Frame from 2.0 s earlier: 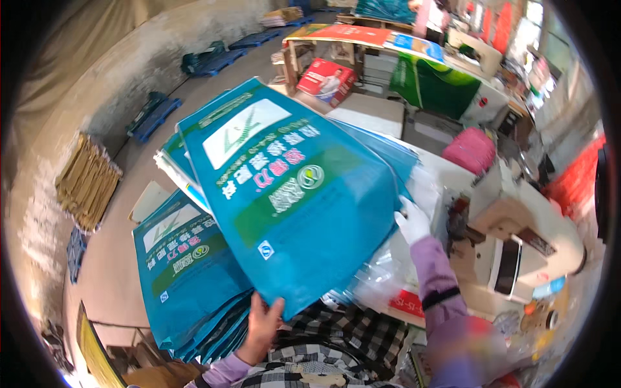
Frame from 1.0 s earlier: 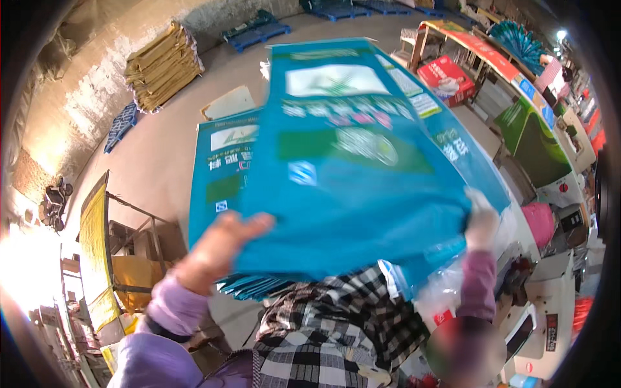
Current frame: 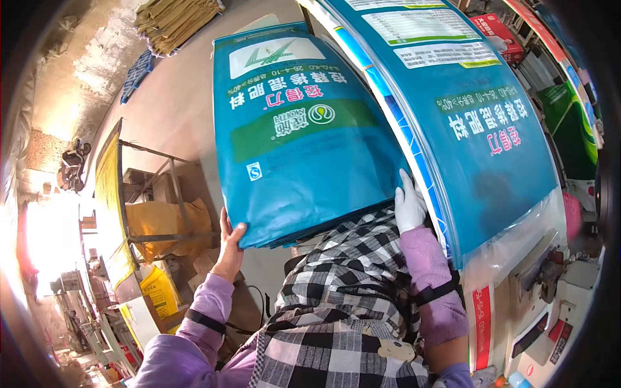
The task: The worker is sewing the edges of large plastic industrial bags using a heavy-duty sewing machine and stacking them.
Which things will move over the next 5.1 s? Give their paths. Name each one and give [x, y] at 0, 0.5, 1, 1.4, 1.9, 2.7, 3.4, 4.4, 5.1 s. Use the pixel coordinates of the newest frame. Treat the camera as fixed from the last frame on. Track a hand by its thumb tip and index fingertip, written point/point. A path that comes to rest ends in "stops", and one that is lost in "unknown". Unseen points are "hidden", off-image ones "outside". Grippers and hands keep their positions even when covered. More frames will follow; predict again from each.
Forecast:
teal woven fertilizer bag: [296, 136] [300, 136] [307, 137] [307, 137] [305, 126] [292, 137] [306, 120] stops
stack of teal fertilizer bags: [296, 150] [301, 148] [306, 152] [304, 150] [307, 149] [297, 155] [325, 144] stops
left hand: [244, 225]/[231, 207] [246, 226]/[257, 225] [256, 251]/[249, 235] [251, 232]/[260, 226] [270, 230]/[275, 225] [264, 249]/[266, 244] [307, 245]/[312, 222] [302, 256]/[316, 244] [311, 222]/[314, 215]
right hand: [400, 191]/[407, 170] [398, 202]/[409, 197] [360, 198]/[359, 199] [337, 220]/[341, 219] [371, 207]/[375, 209] [355, 194]/[354, 197] [383, 192]/[378, 192] [419, 190]/[411, 187] [421, 191]/[412, 187]

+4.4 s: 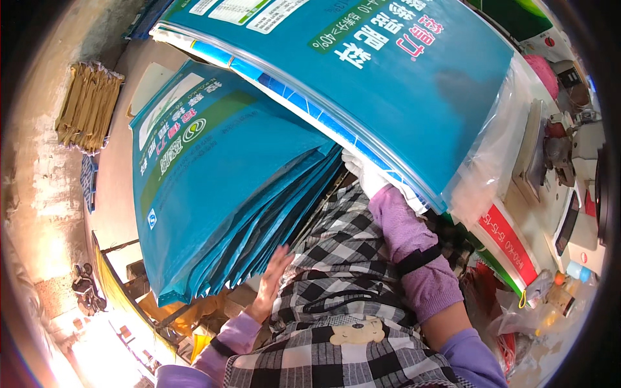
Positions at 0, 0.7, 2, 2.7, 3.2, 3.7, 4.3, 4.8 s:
teal fertilizer bag with clear liner: [359, 53] [359, 53] [358, 13] [349, 14] [348, 15] [335, 34] [322, 39] [302, 40]
left hand: [283, 273]/[289, 254] [268, 240]/[268, 232] [450, 90]/[448, 68] [444, 147]/[449, 127] [434, 123]/[420, 127] [263, 183]/[250, 187] [237, 192]/[232, 185] [161, 150]/[168, 126]
right hand: [359, 143]/[350, 144] [361, 143]/[351, 144] [491, 155]/[485, 156] [459, 154]/[464, 154] [423, 159]/[424, 144] [497, 89]/[490, 89] [489, 109]/[498, 112] [471, 103]/[472, 79]

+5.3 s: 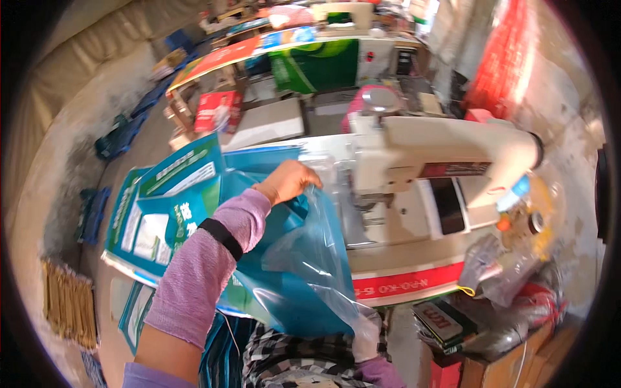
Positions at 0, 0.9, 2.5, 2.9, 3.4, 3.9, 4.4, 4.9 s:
teal fertilizer bag with clear liner: [262, 238] [285, 237] [257, 216] [273, 219] [280, 237] [310, 216] [281, 207] [294, 195]
left hand: [304, 184]/[318, 184] [329, 198]/[335, 202] [295, 305]/[291, 268] [324, 301]/[329, 299] [302, 345]/[307, 337] [292, 220]/[289, 221] [311, 319]/[334, 305] [286, 286]/[317, 275]
right hand: [351, 321]/[350, 311] [366, 326]/[365, 321] [298, 274]/[298, 261] [338, 280]/[344, 261] [329, 321]/[324, 308] [345, 289]/[353, 260] [342, 265]/[356, 242] [350, 267]/[357, 242]

